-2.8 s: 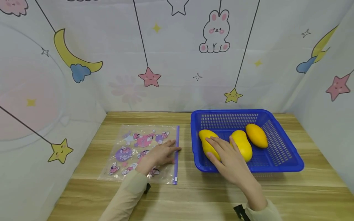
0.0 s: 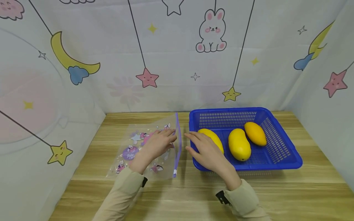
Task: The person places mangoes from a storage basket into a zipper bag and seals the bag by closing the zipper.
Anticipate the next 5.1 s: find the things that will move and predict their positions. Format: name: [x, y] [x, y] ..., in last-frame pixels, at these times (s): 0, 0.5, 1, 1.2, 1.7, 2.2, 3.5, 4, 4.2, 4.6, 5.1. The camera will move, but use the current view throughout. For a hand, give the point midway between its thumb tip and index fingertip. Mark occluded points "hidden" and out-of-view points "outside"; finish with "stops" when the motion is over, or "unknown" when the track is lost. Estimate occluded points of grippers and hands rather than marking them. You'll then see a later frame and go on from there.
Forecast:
clear zipper bag with purple zip and cartoon print: [147, 150] [148, 150] [150, 150] [150, 150] [152, 149] [157, 150] [159, 155] [160, 154] [160, 153] [162, 152] [163, 150]
left hand: [171, 143] [171, 140] [172, 139] [171, 139] [170, 138] [170, 136] [169, 133] [169, 131] [169, 130] [167, 129] [164, 126]
right hand: [182, 140] [180, 141] [177, 141] [176, 142] [177, 143] [179, 143] [183, 141] [186, 141] [187, 141] [189, 140] [190, 139]

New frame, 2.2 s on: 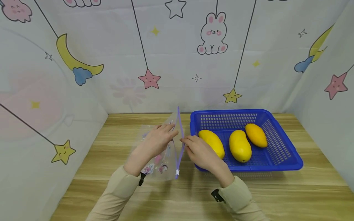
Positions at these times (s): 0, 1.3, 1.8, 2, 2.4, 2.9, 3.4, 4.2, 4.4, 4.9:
clear zipper bag with purple zip and cartoon print: [158, 150] [160, 155] [161, 153] [161, 153] [163, 152] [164, 150] [167, 148] stops
left hand: [171, 136] [171, 133] [170, 131] [170, 131] [168, 129] [165, 126] [162, 124] [161, 122] [163, 122] [165, 122]
right hand: [180, 143] [184, 142] [187, 141] [188, 141] [190, 140] [191, 140] [194, 138] [194, 138] [193, 136] [194, 131]

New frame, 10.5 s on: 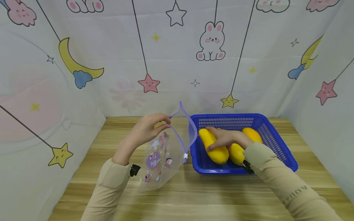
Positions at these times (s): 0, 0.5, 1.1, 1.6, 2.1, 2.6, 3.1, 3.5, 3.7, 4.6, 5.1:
long yellow mango: [214, 146] [213, 144] [213, 143] [212, 142] [213, 141] [212, 138] [211, 130] [206, 120] [204, 114] [191, 120] [189, 125]
left hand: [167, 126] [168, 126] [169, 126] [168, 126] [169, 126] [169, 126] [170, 126] [171, 126] [172, 126] [173, 126] [175, 125]
right hand: [203, 138] [205, 135] [207, 132] [206, 130] [210, 129] [211, 126] [211, 118] [208, 109] [206, 105] [190, 109] [185, 113]

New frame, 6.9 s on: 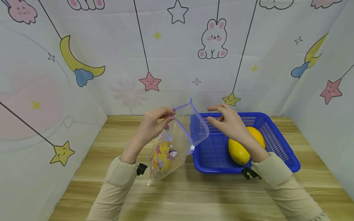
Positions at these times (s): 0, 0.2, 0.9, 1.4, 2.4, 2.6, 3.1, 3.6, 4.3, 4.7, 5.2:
right hand: [204, 115] [205, 115] [212, 123] [218, 127] [225, 136] [226, 137] [227, 137] [225, 141] [225, 142] [226, 143] [224, 140]

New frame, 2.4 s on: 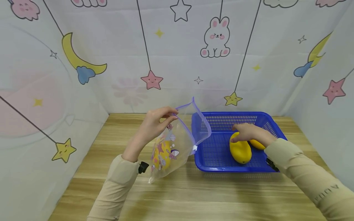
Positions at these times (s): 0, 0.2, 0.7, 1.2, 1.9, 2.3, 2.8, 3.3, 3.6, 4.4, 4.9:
plump yellow mango: [241, 148] [241, 148] [241, 148] [240, 148] [240, 147] [240, 147] [239, 146] [235, 139] [234, 136] [229, 129] [226, 124]
right hand: [227, 135] [228, 136] [228, 136] [227, 140] [227, 141] [227, 142] [225, 139] [225, 130] [225, 127] [227, 120] [227, 114]

